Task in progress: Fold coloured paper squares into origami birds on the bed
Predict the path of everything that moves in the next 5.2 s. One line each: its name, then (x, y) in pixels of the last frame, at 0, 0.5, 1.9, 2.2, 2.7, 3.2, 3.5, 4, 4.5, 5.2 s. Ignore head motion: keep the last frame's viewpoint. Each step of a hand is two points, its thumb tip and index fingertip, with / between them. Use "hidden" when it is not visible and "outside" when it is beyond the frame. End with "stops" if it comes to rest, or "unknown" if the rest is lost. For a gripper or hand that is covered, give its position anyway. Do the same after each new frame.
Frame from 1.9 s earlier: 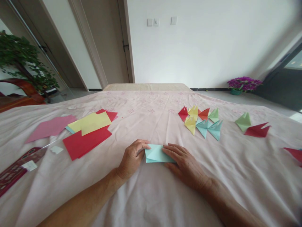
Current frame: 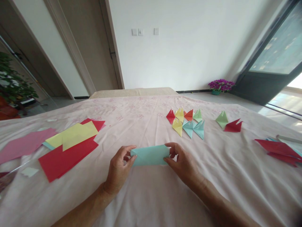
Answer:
left hand: (135, 155)/(135, 148) (139, 163)/(139, 163) (136, 151)/(133, 156) (136, 150)/(133, 156) (136, 151)/(133, 155) (136, 150)/(141, 142) (143, 156)/(149, 153) (147, 161)/(146, 157) (150, 162)/(147, 158) (147, 164)/(147, 158)
right hand: (168, 158)/(166, 146) (166, 164)/(161, 165) (164, 154)/(162, 150) (163, 153)/(161, 149) (163, 152)/(161, 149) (163, 152)/(160, 149) (163, 153)/(160, 149) (162, 154)/(159, 153) (157, 161)/(158, 154) (162, 163)/(160, 153)

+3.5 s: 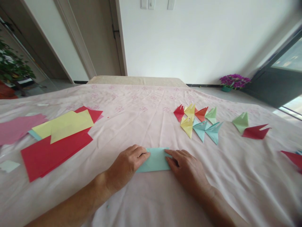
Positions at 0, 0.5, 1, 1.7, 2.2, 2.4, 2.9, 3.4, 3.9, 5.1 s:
light blue paper square: (155, 160) (158, 160) (156, 160) (156, 161) (157, 161) (152, 162) (150, 162) (156, 160) (151, 160) (148, 196)
left hand: (144, 160)/(152, 157) (149, 166)/(149, 161) (152, 169)/(149, 163) (149, 170)/(149, 163) (143, 168)/(149, 161) (143, 168)/(149, 161) (144, 167)/(149, 160) (142, 168)/(149, 161) (141, 170)/(138, 143) (133, 171)/(137, 175)
right hand: (169, 158)/(165, 152) (168, 160)/(164, 157) (162, 169)/(163, 159) (167, 170)/(166, 157) (179, 166)/(171, 156) (162, 171)/(156, 158) (157, 173)/(154, 160) (176, 166)/(169, 155) (169, 160)/(166, 145) (187, 165)/(172, 158)

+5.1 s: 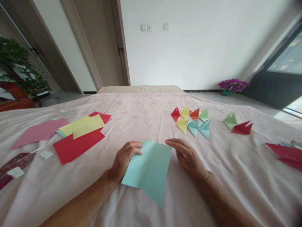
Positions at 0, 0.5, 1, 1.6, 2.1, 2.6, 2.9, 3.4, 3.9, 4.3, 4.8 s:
light blue paper square: (149, 169) (144, 160) (151, 159) (150, 149) (148, 149) (149, 149) (148, 149) (148, 149) (148, 149) (148, 149) (151, 149)
left hand: (138, 153)/(141, 155) (135, 148)/(140, 149) (137, 157)/(142, 159) (137, 150)/(134, 158) (138, 150)/(132, 155) (137, 149)/(131, 155) (136, 149)/(132, 155) (136, 149)/(132, 154) (136, 149)/(132, 154) (134, 149)/(133, 150) (142, 151)/(149, 151)
right hand: (177, 149)/(166, 143) (165, 158)/(152, 154) (168, 161)/(160, 160) (162, 148)/(166, 151) (161, 147)/(159, 144) stops

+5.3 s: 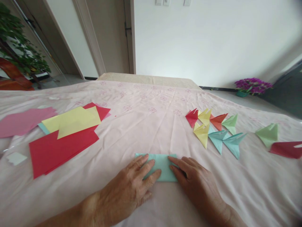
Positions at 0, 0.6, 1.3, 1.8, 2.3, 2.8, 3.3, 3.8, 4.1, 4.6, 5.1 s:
light blue paper square: (160, 168) (158, 168) (152, 172) (156, 166) (156, 171) (152, 179) (162, 184) (160, 186) (162, 194) (153, 197) (146, 179)
left hand: (153, 192)/(161, 172) (151, 216)/(165, 179) (135, 217)/(146, 187) (121, 212)/(133, 187) (133, 182)/(136, 163) (133, 183)/(127, 155) (129, 198)/(137, 186) (124, 199)/(132, 171) (107, 204)/(117, 169) (125, 192)/(126, 191) (120, 183)/(120, 186)
right hand: (172, 166)/(169, 161) (175, 175)/(163, 169) (170, 184)/(165, 169) (189, 180)/(180, 167) (183, 180)/(181, 170) (178, 187)/(180, 187) (194, 196)/(194, 198) (196, 197)/(198, 209) (200, 206)/(200, 221) (195, 210)/(187, 215) (186, 185)/(179, 170)

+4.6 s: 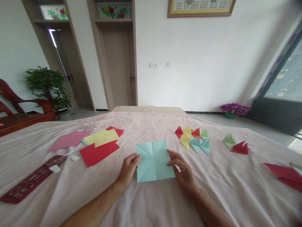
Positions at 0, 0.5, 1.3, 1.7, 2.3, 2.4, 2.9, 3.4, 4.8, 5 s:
light blue paper square: (154, 161) (150, 158) (150, 159) (151, 162) (152, 164) (152, 165) (151, 166) (152, 169) (155, 166) (155, 164)
left hand: (142, 156)/(141, 163) (139, 154)/(138, 161) (138, 151)/(142, 152) (140, 153)/(144, 154) (142, 155)/(145, 157) (142, 156)/(145, 156) (142, 156)/(145, 157) (144, 158)/(144, 161) (145, 155)/(149, 150) (143, 153)/(147, 147)
right hand: (172, 164)/(169, 167) (170, 159)/(168, 156) (168, 165)/(166, 157) (169, 158)/(164, 157) (164, 165)/(163, 161) (165, 166)/(163, 160) (164, 167)/(160, 160) (164, 165)/(160, 163) (162, 158)/(161, 154) (160, 154)/(159, 149)

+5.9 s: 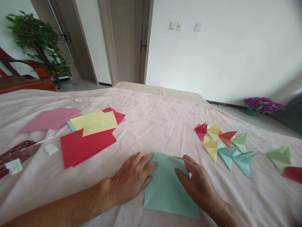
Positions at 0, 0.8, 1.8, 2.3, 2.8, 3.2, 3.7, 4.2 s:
left hand: (151, 177)/(158, 166) (148, 172)/(154, 162) (145, 162)/(149, 158) (143, 160)/(149, 157) (142, 160)/(152, 151) stops
right hand: (177, 168)/(173, 167) (175, 185)/(160, 171) (174, 180)/(164, 177) (173, 178)/(165, 177) (172, 174)/(166, 175) (181, 165)/(173, 161) (185, 173)/(170, 170) (185, 176)/(173, 176)

